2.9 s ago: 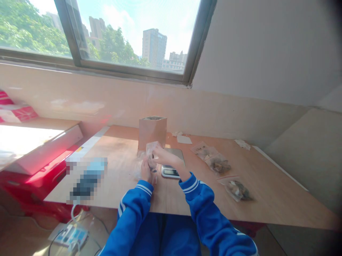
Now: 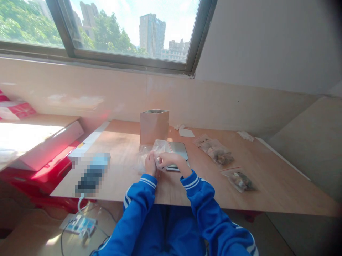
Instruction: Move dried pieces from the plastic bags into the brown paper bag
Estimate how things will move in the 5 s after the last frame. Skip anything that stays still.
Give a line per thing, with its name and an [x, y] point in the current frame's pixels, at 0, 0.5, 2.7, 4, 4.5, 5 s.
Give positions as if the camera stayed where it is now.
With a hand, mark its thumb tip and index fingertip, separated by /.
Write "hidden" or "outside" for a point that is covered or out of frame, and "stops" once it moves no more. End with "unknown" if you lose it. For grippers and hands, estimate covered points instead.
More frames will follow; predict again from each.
pinch of dark dried pieces: hidden hidden [160, 165] [153, 111] hidden hidden

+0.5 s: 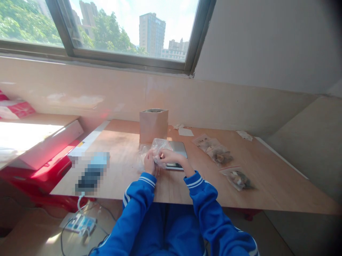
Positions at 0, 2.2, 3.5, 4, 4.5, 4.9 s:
clear zip bag: [160, 151] [161, 156] [156, 151] [156, 152] [155, 151] [171, 156]
pinch of dark dried pieces: hidden [159, 163] [152, 110] hidden hidden hidden
left hand: [151, 150]/[156, 153] [151, 150]/[157, 151] [146, 150]/[152, 154] [146, 150]/[152, 155] [146, 149]/[152, 152] [161, 154]/[159, 155]

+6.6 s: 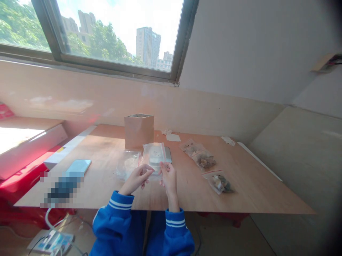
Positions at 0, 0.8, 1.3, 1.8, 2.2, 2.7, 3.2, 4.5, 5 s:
clear zip bag: [155, 162] [161, 159] [136, 156] [125, 167] stops
clear zip bag: [219, 182] [219, 182] [219, 182] [221, 181] [214, 179] [155, 183] [142, 164] [152, 163] [155, 162]
left hand: [154, 171]/[154, 172] [141, 163]/[144, 167] [127, 161]/[128, 159] [127, 165]/[128, 157] [129, 167]/[131, 161] [154, 178]/[150, 181] [145, 161]/[146, 165] [141, 158]/[139, 164] [151, 153]/[152, 152]
right hand: [162, 162]/[162, 169] [170, 162]/[171, 165] [186, 165]/[184, 164] [208, 186]/[208, 179] [212, 174]/[210, 172] [167, 164]/[162, 164] [147, 166]/[145, 162] [165, 161]/[154, 159] [159, 160]/[153, 158]

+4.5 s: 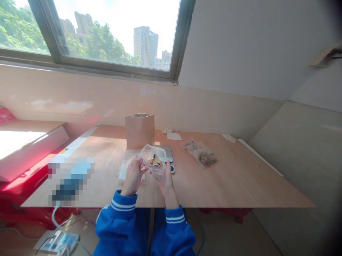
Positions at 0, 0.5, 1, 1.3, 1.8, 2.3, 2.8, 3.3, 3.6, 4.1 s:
clear zip bag: [154, 161] [157, 160] [160, 166] [159, 166] [161, 170] [168, 170] [172, 169] [177, 169] stops
handful of tan dried slices: hidden hidden hidden hidden [160, 163] [166, 155] [146, 115] [145, 114] hidden hidden
left hand: [143, 157]/[142, 163] [153, 152]/[154, 151] [164, 164]/[159, 160] [163, 164]/[159, 161] [163, 165]/[162, 162] [170, 161]/[172, 156] [151, 117]/[150, 113] [147, 116]/[147, 115] [145, 116]/[142, 114] [147, 116]/[147, 115]
right hand: [167, 159]/[156, 158] [161, 159]/[155, 156] [165, 160]/[159, 158] [164, 161]/[159, 159] [166, 161]/[158, 158] [172, 163]/[167, 163] [172, 164]/[168, 162] [177, 166]/[173, 163] [175, 164]/[171, 163] [175, 163]/[171, 161]

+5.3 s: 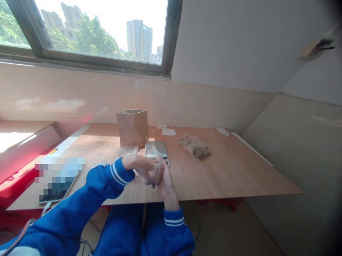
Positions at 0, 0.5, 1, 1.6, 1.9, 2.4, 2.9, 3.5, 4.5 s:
clear zip bag: [156, 169] [152, 178] [155, 169] [159, 170] [164, 165] [170, 161] stops
handful of tan dried slices: [154, 176] [153, 176] [155, 163] [162, 160] [164, 146] [133, 100] [130, 107] [127, 114] [128, 109]
right hand: [162, 158]/[153, 159] [158, 160]/[152, 162] [159, 159]/[152, 159] [157, 166]/[158, 164] [159, 165]/[159, 158] [164, 163]/[165, 157] [166, 162]/[166, 157] [164, 162]/[163, 157] [163, 161]/[163, 156]

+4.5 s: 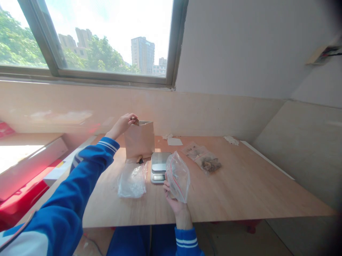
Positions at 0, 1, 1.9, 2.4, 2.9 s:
small dark dried piece: [141, 161] hidden [133, 111] [138, 122] hidden

